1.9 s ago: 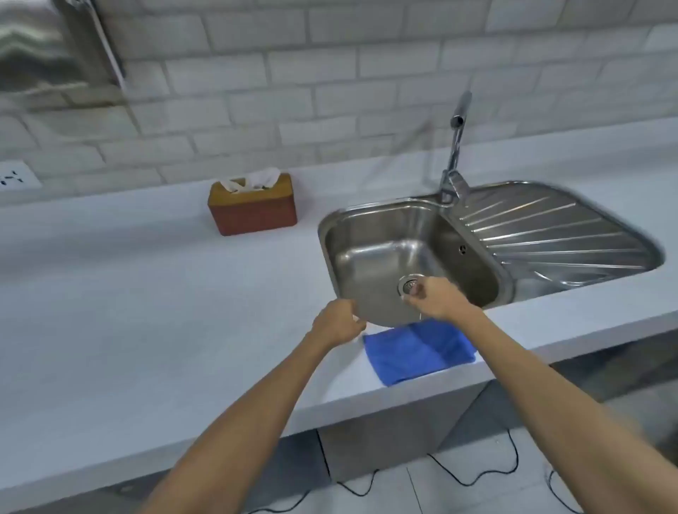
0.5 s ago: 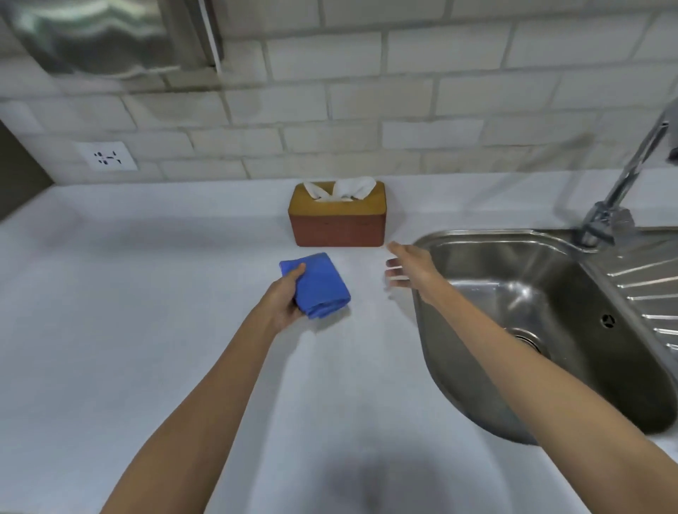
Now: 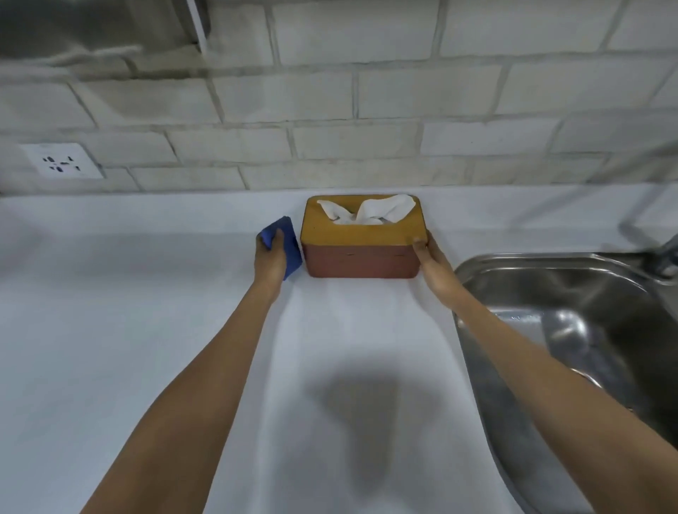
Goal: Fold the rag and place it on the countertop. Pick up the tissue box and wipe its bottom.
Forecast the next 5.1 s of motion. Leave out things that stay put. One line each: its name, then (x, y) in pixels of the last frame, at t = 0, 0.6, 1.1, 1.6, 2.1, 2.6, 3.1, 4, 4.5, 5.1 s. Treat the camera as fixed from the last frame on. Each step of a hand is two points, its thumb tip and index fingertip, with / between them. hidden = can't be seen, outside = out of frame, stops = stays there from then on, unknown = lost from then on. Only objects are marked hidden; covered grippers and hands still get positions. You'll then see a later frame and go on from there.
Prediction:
blue rag: (283, 244) (282, 275) (264, 316) (279, 319) (290, 324) (297, 308) (302, 335) (331, 338) (316, 325) (357, 297)
red-brown tissue box with yellow lid: (363, 237) (374, 292) (369, 351) (372, 340) (374, 333) (373, 321) (372, 320) stops
left hand: (278, 233)/(281, 233) (288, 265)/(291, 269) (265, 296)/(274, 311) (251, 298)/(280, 289) (313, 337)/(293, 291) (329, 333)/(327, 292) (318, 355)/(319, 319) (338, 364)/(350, 329) (322, 340)/(325, 309) (376, 323)/(377, 291)
right hand: (415, 233)/(418, 227) (436, 273)/(427, 280) (412, 409)/(445, 291) (425, 392)/(432, 294) (426, 380)/(430, 288) (426, 370)/(430, 286) (430, 370)/(432, 285) (430, 370)/(432, 287) (428, 369)/(431, 287) (425, 367)/(429, 282)

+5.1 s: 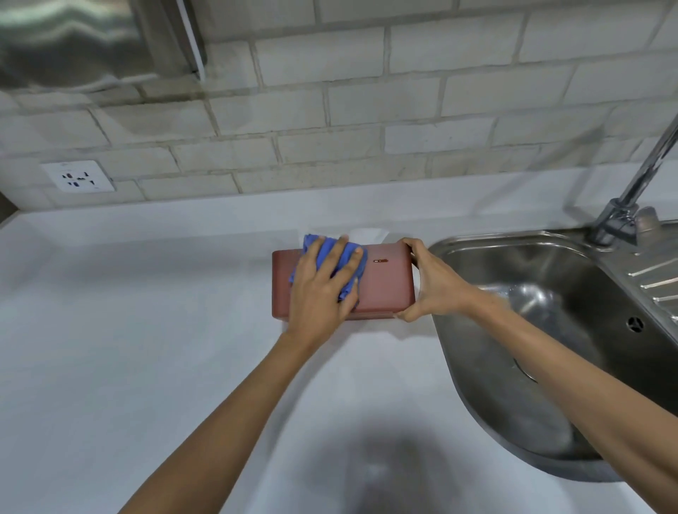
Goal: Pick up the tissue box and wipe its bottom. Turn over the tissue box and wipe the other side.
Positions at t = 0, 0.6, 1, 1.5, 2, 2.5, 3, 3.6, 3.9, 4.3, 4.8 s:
blue rag: (334, 261) (349, 300) (360, 299) (356, 287) (299, 272) (332, 284) (278, 328) (257, 328) (217, 300) (263, 354) (255, 337)
red-brown tissue box with yellow lid: (345, 281) (342, 281) (342, 281) (341, 280) (343, 278) (309, 271) (321, 293) (311, 304) (298, 297) (298, 297) (323, 304)
left hand: (350, 279)/(350, 255) (353, 323)/(363, 297) (368, 321)/(378, 296) (359, 305)/(367, 279) (312, 275)/(303, 252) (348, 280)/(321, 258) (295, 310)/(285, 304) (274, 314)/(260, 296) (229, 292)/(222, 285) (251, 326)/(255, 330) (249, 295)/(254, 306)
right hand: (394, 315)/(393, 249) (395, 317)/(394, 249) (395, 318)/(396, 249) (393, 317)/(396, 247) (387, 316)/(393, 250) (352, 296)/(363, 264) (307, 349)/(304, 322) (323, 314)/(336, 279) (351, 214)/(348, 229) (348, 230)/(337, 244) (382, 265)/(371, 262)

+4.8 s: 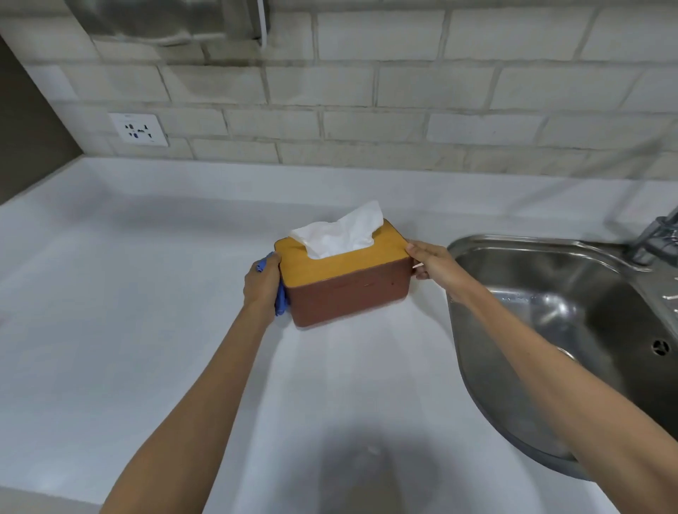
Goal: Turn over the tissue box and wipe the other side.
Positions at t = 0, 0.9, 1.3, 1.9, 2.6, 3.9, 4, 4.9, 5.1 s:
blue rag: (278, 293) (279, 251) (289, 247) (325, 223) (325, 214) (333, 219) (352, 231) (370, 240) (353, 237)
red-brown tissue box with yellow lid: (344, 273) (358, 260) (367, 251) (376, 245) (378, 245) (377, 245) (374, 245) (367, 247) (366, 246)
left hand: (278, 254)/(280, 264) (291, 244)/(284, 243) (307, 230)/(297, 237) (312, 207)/(304, 193) (333, 222)/(330, 195) (344, 231)/(345, 206) (367, 248)/(371, 225) (385, 258)/(386, 233) (359, 245)/(358, 224)
right hand: (406, 244)/(396, 242) (418, 212)/(420, 229) (397, 299)/(425, 211) (410, 281)/(421, 212) (413, 277)/(419, 218) (413, 277)/(419, 219) (413, 277)/(419, 217) (406, 279)/(415, 219) (407, 280)/(415, 220)

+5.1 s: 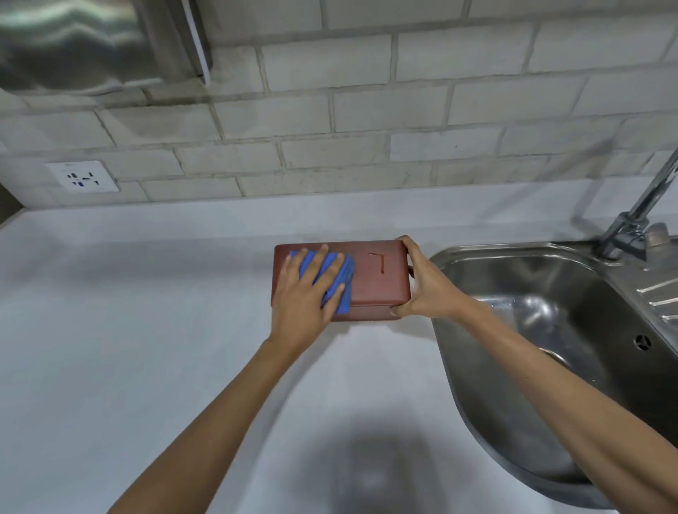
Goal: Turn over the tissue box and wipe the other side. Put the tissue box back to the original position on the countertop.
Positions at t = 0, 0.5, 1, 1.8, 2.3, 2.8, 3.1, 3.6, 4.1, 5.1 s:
blue rag: (326, 276) (341, 264) (368, 258) (386, 280) (276, 293) (264, 333) (277, 335) (272, 337) (352, 357) outside
red-brown tissue box with yellow lid: (342, 280) (338, 281) (334, 281) (334, 280) (339, 281) (338, 308) (351, 301) stops
left hand: (334, 283)/(330, 260) (351, 273)/(347, 251) (382, 272)/(381, 244) (393, 304)/(394, 275) (281, 298)/(269, 270) (264, 294)/(270, 320) (281, 305)/(285, 327) (267, 311)/(278, 327) (355, 331)/(369, 348) outside
right hand: (388, 313)/(389, 250) (384, 314)/(390, 248) (378, 314)/(387, 251) (382, 317)/(392, 253) (381, 319)/(389, 253) (374, 342)/(403, 279) (388, 339)/(418, 280) (406, 329)/(430, 294) (361, 352)/(347, 361) outside

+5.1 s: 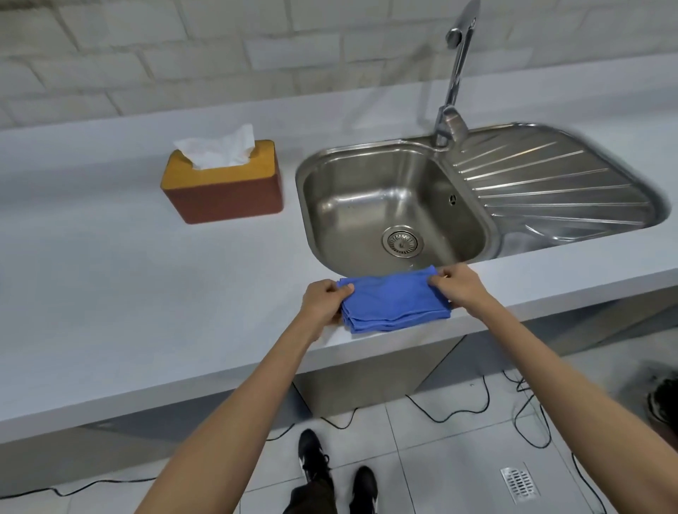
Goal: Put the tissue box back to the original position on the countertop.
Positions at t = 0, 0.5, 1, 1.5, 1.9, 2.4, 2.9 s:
red-brown tissue box with yellow lid: (224, 182) (224, 182) (224, 182) (224, 175) (227, 149) (230, 135) (232, 135)
left hand: (351, 285)/(347, 295) (347, 280)/(322, 266) (208, 203)/(198, 207) (174, 182)/(169, 184) (180, 150)/(181, 154) (190, 135)/(185, 141) (191, 132)/(186, 141)
right hand: (431, 279)/(434, 288) (415, 271)/(417, 249) (283, 195)/(299, 182) (254, 180)/(270, 162) (255, 150)/(268, 139) (256, 134)/(270, 127) (258, 133)/(273, 124)

